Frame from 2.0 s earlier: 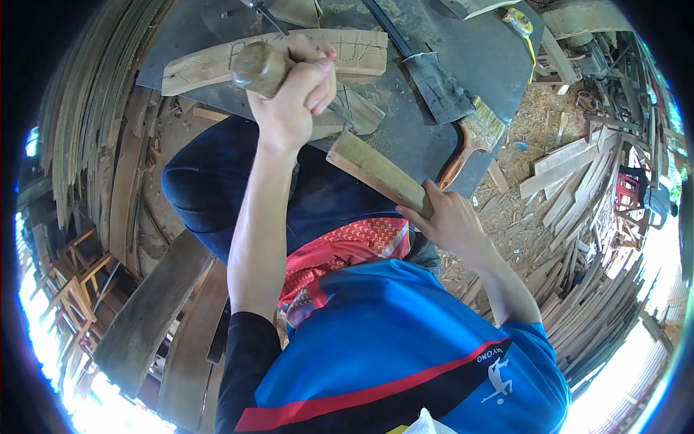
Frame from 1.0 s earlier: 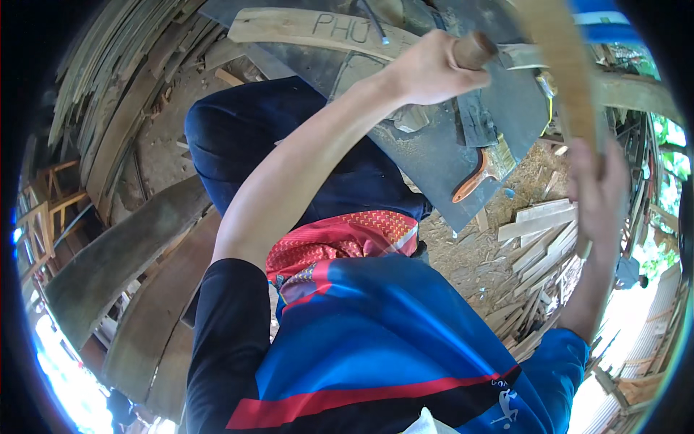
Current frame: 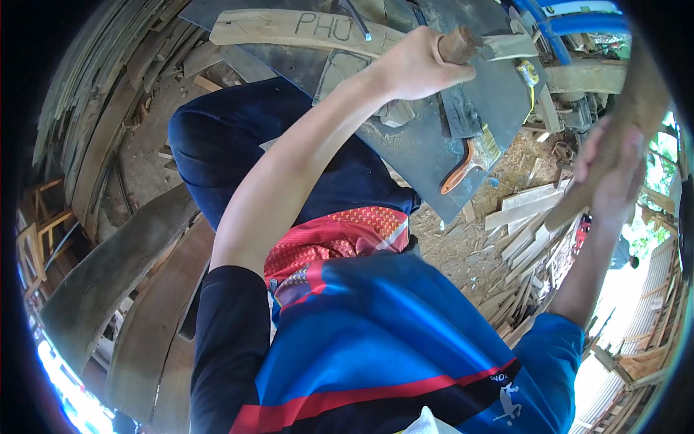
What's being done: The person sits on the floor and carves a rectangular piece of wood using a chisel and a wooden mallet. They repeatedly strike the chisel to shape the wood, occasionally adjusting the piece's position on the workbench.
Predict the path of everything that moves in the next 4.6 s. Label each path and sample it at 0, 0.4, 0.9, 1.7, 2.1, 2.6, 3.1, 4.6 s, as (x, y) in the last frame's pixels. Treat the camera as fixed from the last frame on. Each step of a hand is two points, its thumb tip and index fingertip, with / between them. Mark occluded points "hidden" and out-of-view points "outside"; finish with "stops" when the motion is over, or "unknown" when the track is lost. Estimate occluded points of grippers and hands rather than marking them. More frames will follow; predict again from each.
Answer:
wooden-handled chisel with thick round handle: (436, 61) (394, 40) (375, 48) (411, 59) (417, 57) (423, 57) (413, 59) (372, 80)
wooden club mallet: (623, 125) (564, 107) (467, 160) (561, 115) (515, 86) (525, 87) (456, 143) (415, 171)
left hand: (466, 75)/(439, 77) (427, 23)/(428, 34) (388, 13)/(374, 20) (442, 65)/(435, 67) (461, 53)/(449, 58) (452, 73)/(439, 70) (444, 66)/(431, 70) (403, 90)/(385, 91)
right hand: (590, 121)/(577, 129) (558, 126)/(543, 151) (470, 176)/(460, 187) (552, 113)/(527, 123) (533, 104)/(535, 92) (544, 110)/(548, 95) (460, 167)/(453, 175) (423, 196)/(417, 207)

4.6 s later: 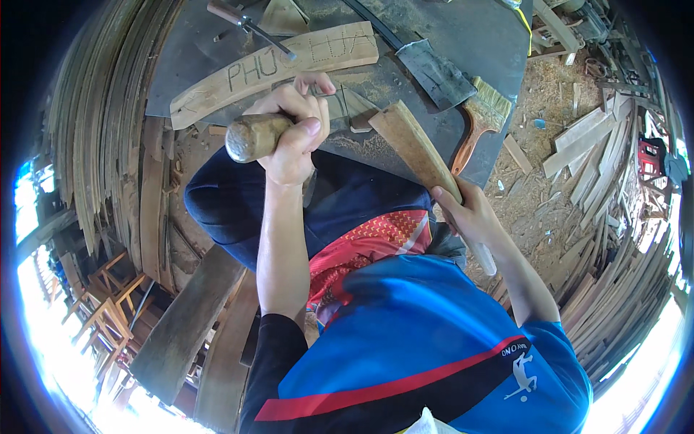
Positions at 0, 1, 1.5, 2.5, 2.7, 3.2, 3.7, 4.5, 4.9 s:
wooden-handled chisel with thick round handle: (280, 130) (360, 80) (367, 71) (322, 60) (306, 66) (306, 72) (354, 47) (324, 62) (306, 69)
wooden club mallet: (423, 163) (456, 47) hidden (546, 92) (530, 90) (508, 89) (592, 5) (549, 29) (509, 88)
left hand: (317, 121)/(303, 129) (400, 78)/(388, 82) (406, 74)/(391, 81) (315, 4)/(314, 25) (290, 11)/(282, 40) (300, 23)/(294, 50) (382, 35)/(359, 52) (333, 13)/(322, 36) (297, 12)/(282, 38)
right hand: (435, 190)/(438, 200) (505, 136)/(518, 84) (618, 150)/(606, 96) (537, 144)/(530, 142) (524, 142)/(518, 143) (506, 139)/(504, 138) (563, 30)/(561, 37) (545, 70)/(542, 100) (513, 120)/(507, 136)

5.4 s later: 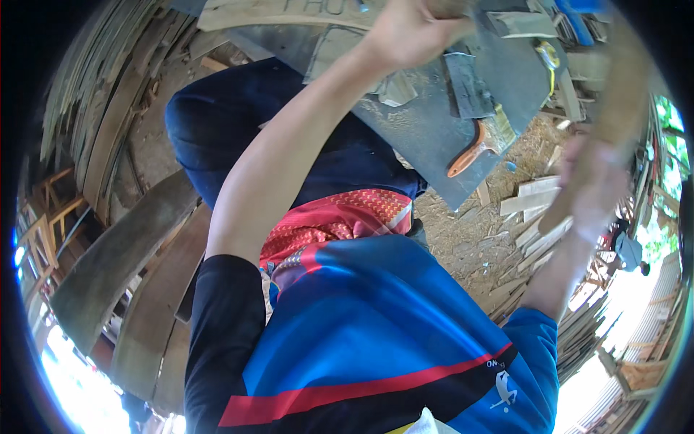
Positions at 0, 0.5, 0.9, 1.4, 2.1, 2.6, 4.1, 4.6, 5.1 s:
wooden-handled chisel with thick round handle: (423, 24) (441, 21) (435, 27) (424, 19) (384, 3) (337, 9) (419, 19) (420, 19) outside
wooden club mallet: (616, 114) (618, 101) (564, 64) (491, 128) (429, 159) (423, 155) (573, 42) (556, 98) (455, 134)
left hand: (462, 26)/(442, 28) (471, 37)/(455, 36) (467, 35)/(450, 34) (453, 22)/(439, 27) outside outside (453, 32)/(439, 37) (458, 21)/(436, 28) outside
right hand: (596, 138)/(577, 137) (623, 101)/(606, 92) (560, 85)/(560, 106) (489, 150)/(478, 166) (431, 181)/(430, 192) (427, 179)/(427, 192) (577, 75)/(586, 88) (548, 116)/(532, 138) (457, 158)/(450, 177)

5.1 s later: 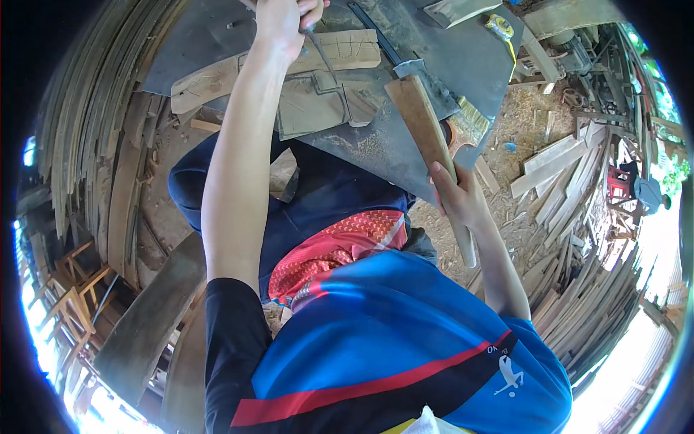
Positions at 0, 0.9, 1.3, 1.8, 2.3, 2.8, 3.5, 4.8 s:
wooden-handled chisel with thick round handle: (308, 26) (335, 43) (333, 41) (338, 40) (348, 31) (359, 41) (366, 42) (344, 42)
wooden club mallet: (427, 141) (475, 87) (462, 102) (456, 89) outside (547, 20) outside (392, 173)
left hand: outside outside outside outside/(343, 8) (378, 10)/(361, 27) (390, 14)/(377, 29) (394, 30)/(383, 36) (364, 21)/(356, 28)
right hand: (433, 164)/(435, 183) (475, 115)/(472, 130) (466, 126)/(463, 140) (462, 116)/(464, 129) outside/(513, 17) outside outside (405, 197)/(429, 194)

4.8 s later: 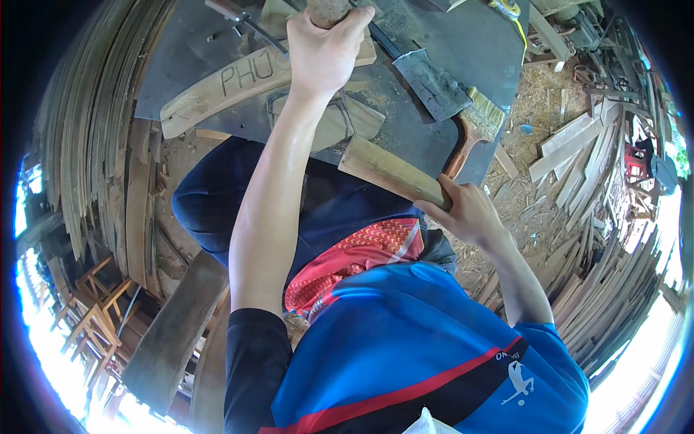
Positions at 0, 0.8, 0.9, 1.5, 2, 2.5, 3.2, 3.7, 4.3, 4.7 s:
wooden-handled chisel with thick round handle: (331, 43) (337, 60) (338, 62) (344, 26) (330, 32) (326, 44) (326, 44) (326, 44) (337, 35) (352, 50)
wooden club mallet: (403, 179) (402, 180) (399, 177) (398, 156) (385, 160) (387, 159) (393, 157) (392, 153) (389, 149) (396, 151)
left hand: (351, 17)/(343, 26) (351, 6)/(359, 11) (360, 9)/(364, 13) (378, 13)/(371, 25) (229, 53)/(289, 7) (111, 141)/(144, 38) (115, 140)/(126, 57) (169, 59)/outside (381, 4)/(370, 24) (395, 19)/(372, 30)
right hand: (418, 206)/(444, 198) (418, 207)/(445, 199) (418, 206)/(444, 197) (409, 190)/(441, 180) (395, 193)/(427, 185) (402, 190)/(430, 181) (404, 187)/(431, 179) stops

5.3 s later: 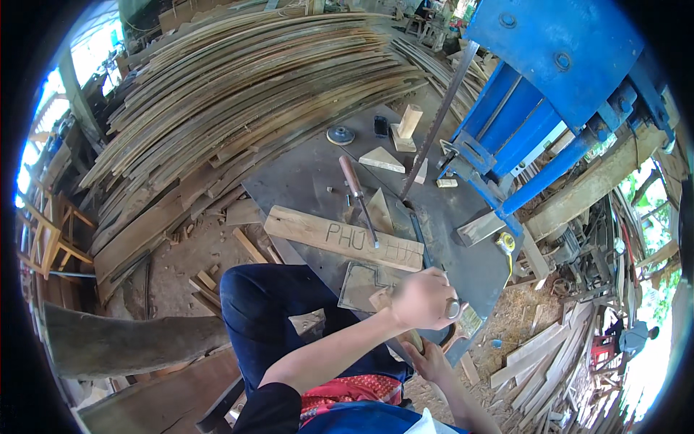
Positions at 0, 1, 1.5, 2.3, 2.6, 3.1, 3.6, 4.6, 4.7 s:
wooden-handled chisel with thick round handle: (432, 306) (375, 272) (385, 267) (422, 253) (417, 258) (410, 262) (401, 264) (424, 273) (425, 273)
wooden club mallet: (410, 339) (395, 364) (390, 367) (467, 322) (480, 314) (470, 311) (457, 311) (513, 258) (474, 278)
left hand: (460, 298)/(449, 294) (373, 238)/(359, 250) (386, 236)/(372, 248) (452, 246)/(435, 251) (441, 250)/(430, 253) (433, 255)/(424, 260) (425, 255)/(416, 265) (446, 274)/(433, 276) (446, 275)/(433, 277)
right hand: (405, 343)/(412, 347) (409, 384)/(419, 379) (404, 386)/(414, 380) (469, 344)/(468, 335) (481, 338)/(478, 333) (473, 337)/(472, 330) (462, 336)/(460, 334) (507, 308)/(520, 296) (497, 312)/(512, 298)

